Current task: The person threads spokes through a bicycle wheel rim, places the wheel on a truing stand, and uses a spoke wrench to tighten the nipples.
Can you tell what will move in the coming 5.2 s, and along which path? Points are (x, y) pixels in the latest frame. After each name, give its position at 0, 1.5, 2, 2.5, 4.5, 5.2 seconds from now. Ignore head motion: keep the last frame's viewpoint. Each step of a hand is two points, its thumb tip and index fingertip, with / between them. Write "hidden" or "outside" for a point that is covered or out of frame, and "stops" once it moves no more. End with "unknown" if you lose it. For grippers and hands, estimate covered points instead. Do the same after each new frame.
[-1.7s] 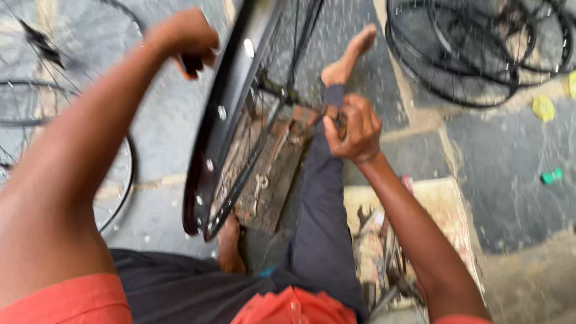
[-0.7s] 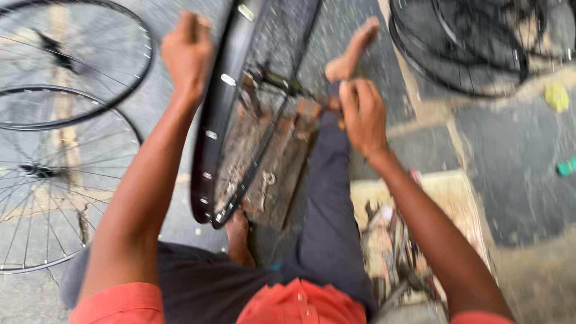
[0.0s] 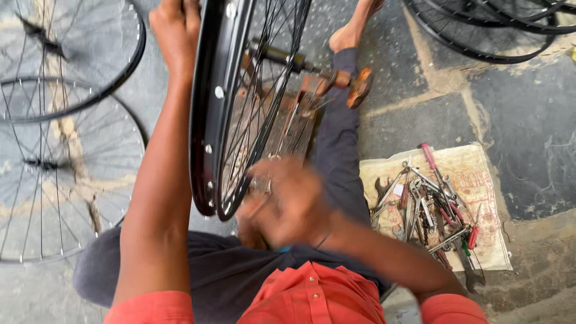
black spoked bicycle wheel: (248, 86) (235, 88) (236, 92) (238, 97) (230, 128) (221, 108)
small round metal spoke wrench: (272, 164) (272, 164) (276, 151) (285, 143) (249, 155) (257, 151)
left hand: outside (219, 33)/(212, 36) unknown
right hand: (256, 199)/(263, 175) (302, 169)/(291, 153) (283, 178)/(276, 160) (291, 157)/(296, 154) (259, 164)/(259, 156) (256, 166)/(257, 158)

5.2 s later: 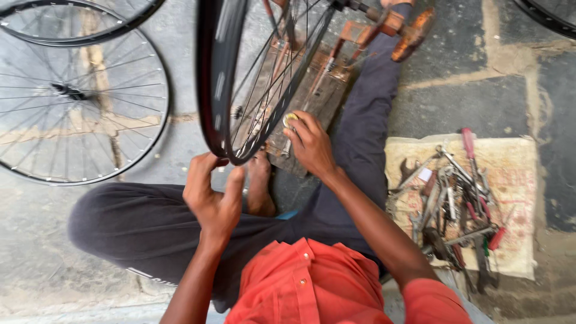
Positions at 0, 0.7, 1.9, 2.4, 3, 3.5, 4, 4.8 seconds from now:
black spoked bicycle wheel: (256, 59) outside outside outside outside outside outside outside
small round metal spoke wrench: (291, 121) (247, 75) (238, 84) (242, 79) (243, 84) (233, 84) (228, 74) (238, 93)
left hand: (239, 166)/(228, 153) (214, 109)/(212, 106) (214, 108)/(206, 89) (209, 99)/(212, 90) (217, 100)/(219, 88) (214, 98)/(215, 92) (212, 93)/(218, 83) (218, 89)/(223, 86)
right hand: (286, 130)/(288, 122) (248, 107)/(260, 65) (253, 112)/(238, 70) (244, 109)/(248, 69) (245, 113)/(252, 70) (239, 109)/(216, 66) (227, 90)/(226, 58) (240, 114)/(188, 34)

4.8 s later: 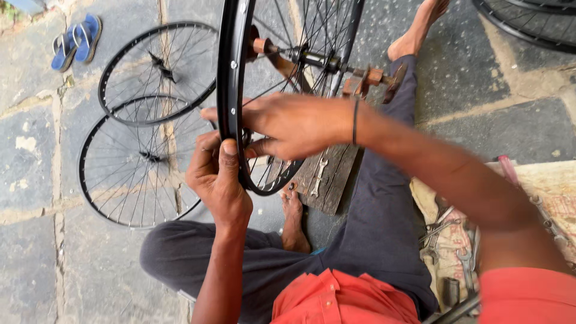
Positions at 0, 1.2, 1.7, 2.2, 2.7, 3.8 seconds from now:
black spoked bicycle wheel: (286, 72) (277, 78) (279, 77) (285, 92) (282, 116) (316, 102)
small round metal spoke wrench: (247, 141) (244, 139) (248, 132) (253, 125) (337, 171) (336, 172)
left hand: (227, 138)/(234, 137) (225, 146)/(231, 144) (230, 135)/(231, 128) (226, 115)/(231, 111) (243, 177)/(249, 175) (290, 148)/(287, 148)
right hand: (242, 154)/(208, 107) (238, 165)/(216, 135) (239, 125)/(241, 113) (258, 122)/(256, 104) (338, 164)/(335, 174) (332, 172)/(336, 179)

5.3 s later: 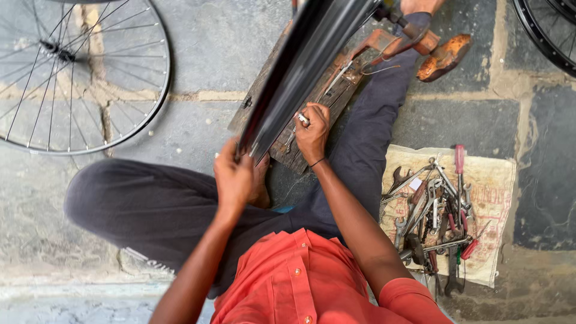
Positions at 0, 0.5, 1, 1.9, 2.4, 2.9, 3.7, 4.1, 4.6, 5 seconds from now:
black spoked bicycle wheel: (301, 59) (300, 61) (303, 51) (279, 62) (289, 56) (294, 56) (313, 42) (372, 19) (375, 15) (399, 36)
small round metal spoke wrench: (303, 119) (302, 120) (302, 119) (301, 118) (300, 119) (300, 117) (293, 135) (300, 83) (290, 71) (324, 75)
left hand: (250, 147)/(250, 137) (274, 150)/(264, 144) (264, 151)/(253, 147) (268, 151)/(260, 137) (265, 150)/(249, 137) (270, 141)/(255, 135) (259, 146)/(260, 140) (272, 91)/(269, 85) (273, 91)/(265, 61) (312, 75)/(304, 67)
right hand: (295, 115)/(304, 121) (294, 115)/(303, 122) (293, 111)/(303, 119) (292, 112)/(304, 120) (291, 111)/(304, 121) (291, 110)/(301, 117) (286, 149)/(301, 126) (297, 111)/(288, 54) (279, 67)/(301, 67) (300, 89)/(332, 58)

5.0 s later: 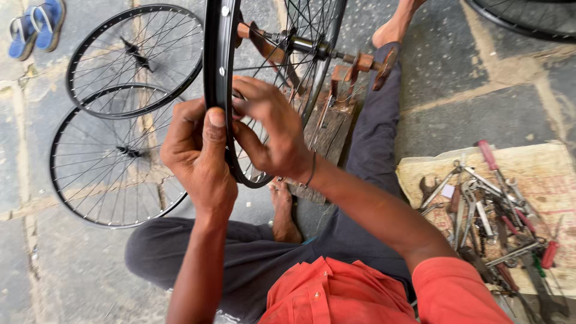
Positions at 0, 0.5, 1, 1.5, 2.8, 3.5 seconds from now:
black spoked bicycle wheel: (272, 63) (274, 99) (249, 113) (248, 118) (250, 102) (244, 120)
left hand: (213, 103)/(219, 100) (239, 168)/(251, 166) (245, 181)/(245, 180) (264, 182)/(259, 178) (193, 171)/(188, 155) (264, 182)/(247, 167)
right hand: (229, 115)/(232, 89) (318, 152)/(328, 162) (295, 147)/(316, 160) stops

